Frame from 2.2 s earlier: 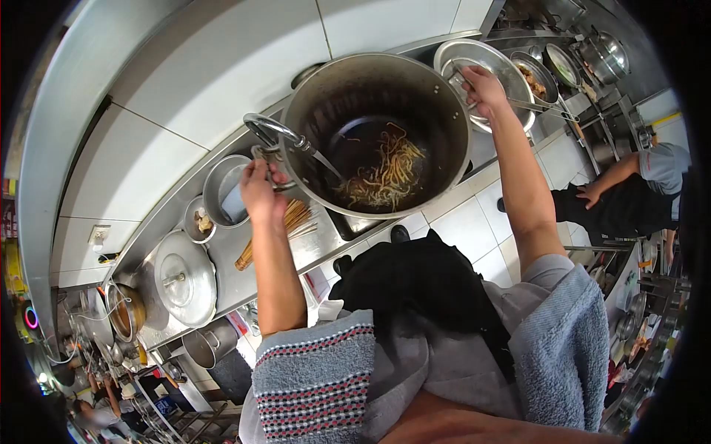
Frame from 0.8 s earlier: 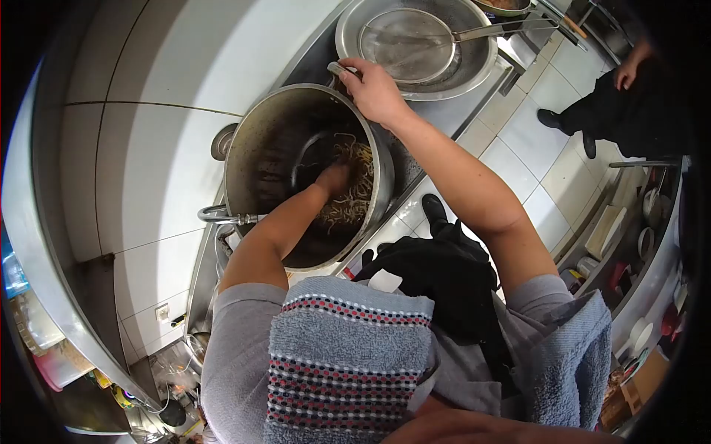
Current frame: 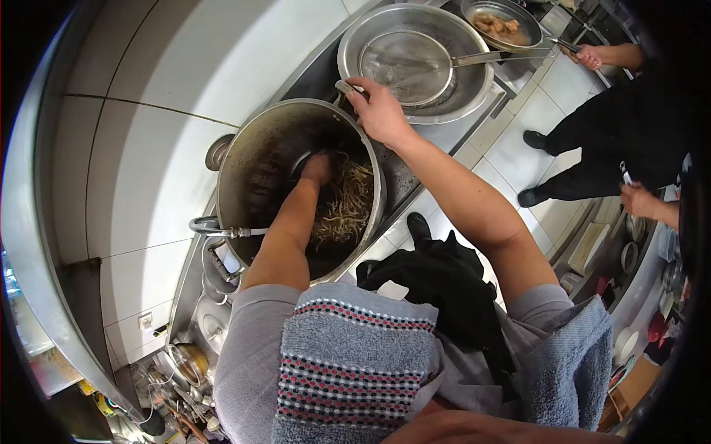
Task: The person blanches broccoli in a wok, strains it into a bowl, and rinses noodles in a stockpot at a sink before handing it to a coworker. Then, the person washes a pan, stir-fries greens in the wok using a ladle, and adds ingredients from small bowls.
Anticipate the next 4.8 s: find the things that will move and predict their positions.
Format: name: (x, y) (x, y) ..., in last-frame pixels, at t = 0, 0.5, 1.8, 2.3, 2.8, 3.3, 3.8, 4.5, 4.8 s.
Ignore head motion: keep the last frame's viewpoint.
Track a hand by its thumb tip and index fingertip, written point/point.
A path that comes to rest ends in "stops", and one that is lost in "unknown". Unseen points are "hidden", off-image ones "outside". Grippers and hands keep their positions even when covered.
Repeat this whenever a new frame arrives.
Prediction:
large metal stockpot: (300, 189) (298, 186) (308, 189) (307, 191) (318, 188) (327, 178) (337, 174) (323, 189) (324, 188)
left hand: (329, 168)/(332, 158) (325, 163)/(330, 156) (352, 200)/(362, 195) (351, 199)/(362, 197) (353, 190)/(357, 181) (297, 235)/(300, 231) (302, 235)/(301, 234) (252, 258)/(237, 249) (263, 263)/(246, 251)
right hand: (351, 94)/(352, 85) (353, 91)/(352, 78) (357, 95)/(357, 86) (354, 96)/(353, 85) (363, 97)/(363, 88) (372, 96)/(370, 89) (373, 99)/(370, 91) (308, 236)/(301, 229) (311, 219)/(306, 216)

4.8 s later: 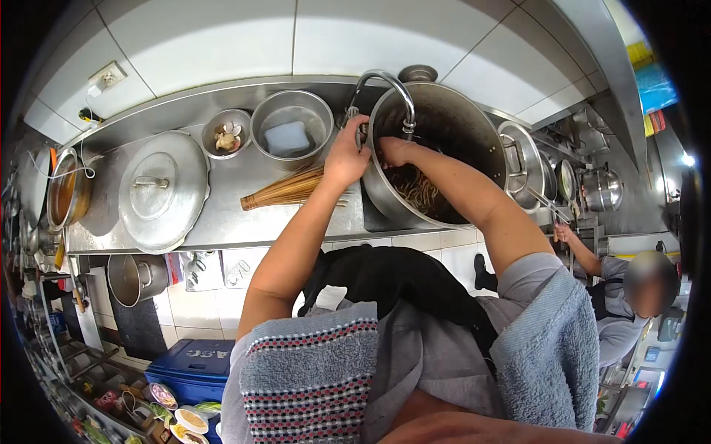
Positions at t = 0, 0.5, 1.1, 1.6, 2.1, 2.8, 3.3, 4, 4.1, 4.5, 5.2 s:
left hand: (363, 147)/(363, 120) (369, 143)/(367, 120) (428, 181)/(439, 167) (388, 152)/(386, 148) (446, 192)/(453, 176) (272, 359)/(271, 349) (253, 361)/(249, 353) (239, 345)/(240, 338) (222, 313)/(222, 305) (301, 205)/(314, 177) (367, 118)/(350, 100)
right hand: (385, 161)/(380, 155) (443, 133)/(452, 138) (527, 147)/(533, 139) (521, 201)/(520, 193) (486, 231)/(482, 229) (430, 332)/(428, 332) (419, 328)/(417, 324) (479, 286)/(486, 271) (494, 271)/(499, 256) (515, 197)/(519, 178) (519, 156)/(520, 150)

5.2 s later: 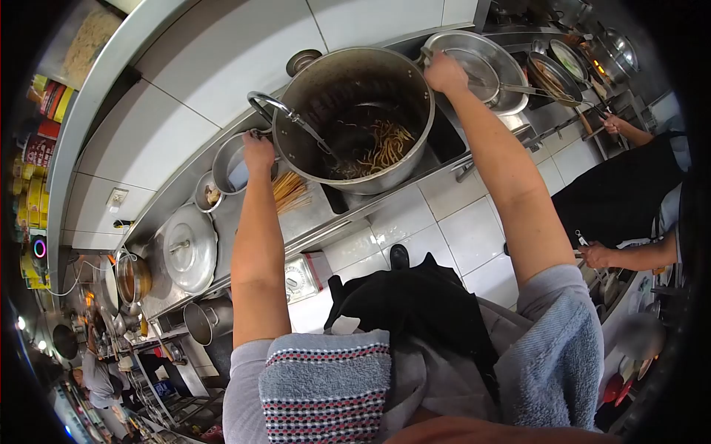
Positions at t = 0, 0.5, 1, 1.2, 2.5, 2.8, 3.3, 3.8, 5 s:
left hand: (263, 136)/(247, 131) (266, 142)/(253, 138) (261, 141)/(250, 136) (262, 141)/(250, 136) (263, 142)/(248, 136) (262, 141)/(248, 134) (268, 145)/(254, 135) (273, 149)/(258, 138) (267, 147)/(251, 139)

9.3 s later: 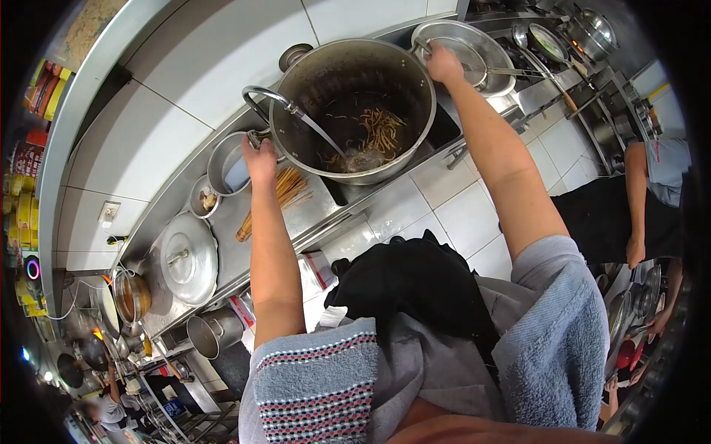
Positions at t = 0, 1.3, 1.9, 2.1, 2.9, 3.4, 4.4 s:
left hand: (269, 141)/(253, 132) (275, 124)/(257, 113) (276, 124)/(257, 115) (276, 126)/(259, 116) (272, 130)/(257, 119) (271, 133)/(255, 122) (271, 137)/(253, 129)

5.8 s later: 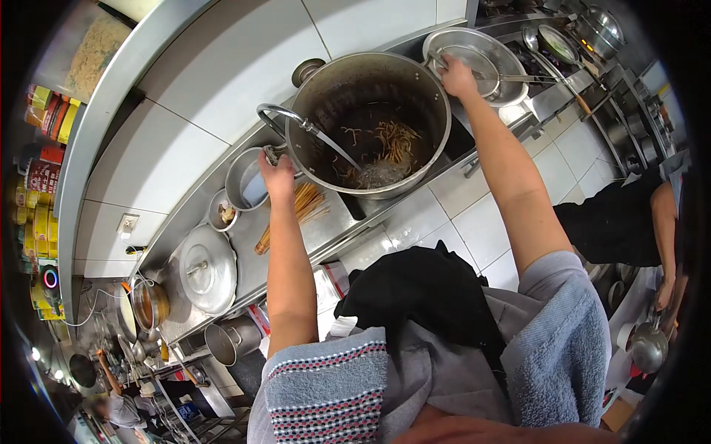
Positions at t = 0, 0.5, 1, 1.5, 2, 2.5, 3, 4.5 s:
large metal stockpot: (369, 124) (368, 124) (369, 124) (368, 124) (368, 126) (367, 124) (366, 123) (548, 295)
left hand: (287, 157)/(268, 149) (288, 157)/(270, 148) (287, 156)/(267, 149) (288, 159)/(270, 150) (287, 159)/(268, 150) (285, 158)/(266, 150) (269, 155)/(269, 149) (515, 163)/(511, 173)
right hand: (440, 69)/(444, 56) (438, 68)/(442, 56) (438, 68)/(442, 55) (438, 67)/(443, 53) (436, 68)/(441, 56) (437, 68)/(441, 55) (433, 62)/(437, 53) (593, 371)/(592, 371)

